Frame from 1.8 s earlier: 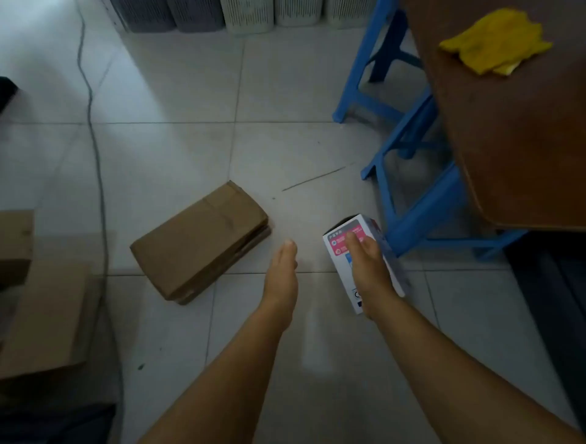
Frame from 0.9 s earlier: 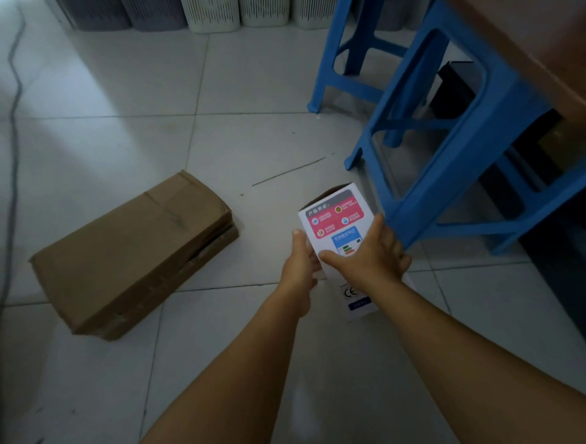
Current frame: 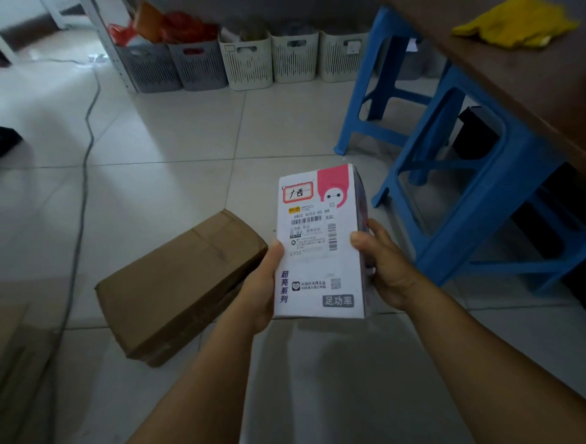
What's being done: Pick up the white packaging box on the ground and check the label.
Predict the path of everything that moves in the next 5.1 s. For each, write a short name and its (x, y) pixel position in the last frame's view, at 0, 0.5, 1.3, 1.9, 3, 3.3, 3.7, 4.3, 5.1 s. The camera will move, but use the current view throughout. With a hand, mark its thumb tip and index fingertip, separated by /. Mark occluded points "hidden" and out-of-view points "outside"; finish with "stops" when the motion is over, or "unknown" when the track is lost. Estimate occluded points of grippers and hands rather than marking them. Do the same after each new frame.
white and pink packaging box: (320, 243) (321, 248) (299, 201) (301, 192) (293, 189) (290, 192) (282, 195) (297, 140) hidden
left hand: (282, 243)/(301, 250) (291, 251)/(306, 245) (275, 207)/(255, 190) (269, 200)/(256, 181) (261, 198)/(262, 183) (256, 200)/(258, 181) (260, 203)/(263, 190) (248, 137)/(278, 163) unknown
right hand: (346, 243)/(348, 221) (345, 248)/(333, 236) (298, 195)/(327, 123) (283, 227)/(279, 185) (285, 231)/(281, 197) (299, 223)/(294, 192) (325, 198)/(328, 159) (352, 159)/(321, 168) unknown

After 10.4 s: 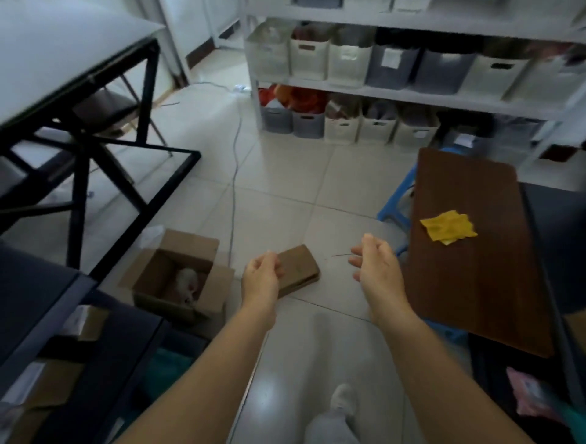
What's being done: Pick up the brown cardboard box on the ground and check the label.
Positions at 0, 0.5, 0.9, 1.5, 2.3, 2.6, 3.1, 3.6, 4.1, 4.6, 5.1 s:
brown taped cardboard box: (291, 270) (291, 270) (291, 270) (285, 271) (303, 283) (304, 283) (302, 285) (309, 283) (302, 268) (298, 263) (293, 252)
left hand: (271, 254)/(278, 257) (261, 263)/(262, 264) (262, 280)/(254, 282) (266, 279)/(254, 267) (284, 293)/(288, 294) (287, 283)/(283, 280) (296, 280)/(281, 267) (286, 265)/(291, 267) (289, 266)/(286, 260) (283, 270)/(286, 270) (283, 266)/(272, 254)
right hand: (367, 235)/(356, 244) (327, 243)/(321, 250) (305, 263)/(303, 267) (286, 279)/(296, 271) (292, 282)/(313, 268) (297, 276)/(316, 267) (302, 270)/(311, 276) (291, 279)/(312, 260) (300, 266)/(315, 252) (314, 264)/(309, 254) (303, 259)/(314, 244)

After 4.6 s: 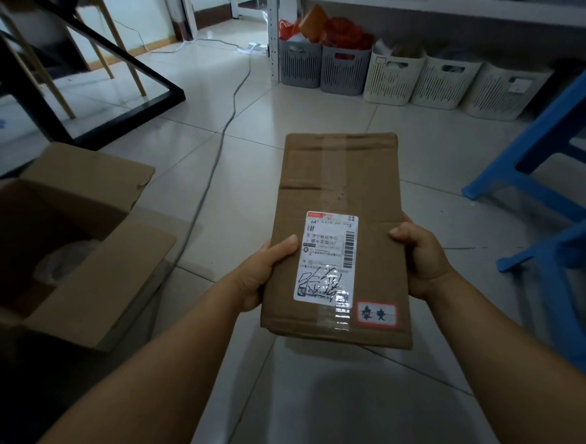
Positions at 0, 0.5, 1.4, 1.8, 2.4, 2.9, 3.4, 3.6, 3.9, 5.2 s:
brown taped cardboard box: (339, 236) (330, 205) (303, 186) (313, 189) (316, 185) (314, 184) (312, 183) (308, 183) (305, 183) (304, 199)
left hand: (303, 240)/(307, 250) (302, 230)/(275, 206) (279, 214)/(258, 198) (286, 219)/(269, 200) (287, 216)/(271, 198) (285, 213)/(267, 198) (286, 214)/(269, 198) (283, 213)/(265, 198) (281, 213)/(261, 199) (244, 223)/(244, 228)
right hand: (387, 236)/(370, 213) (359, 218)/(389, 183) (303, 272)/(306, 228) (300, 263)/(305, 222) (305, 252)/(309, 218) (301, 257)/(301, 224) (319, 248)/(320, 220) (326, 244)/(327, 217) (323, 248)/(322, 223) (344, 225)/(326, 234)

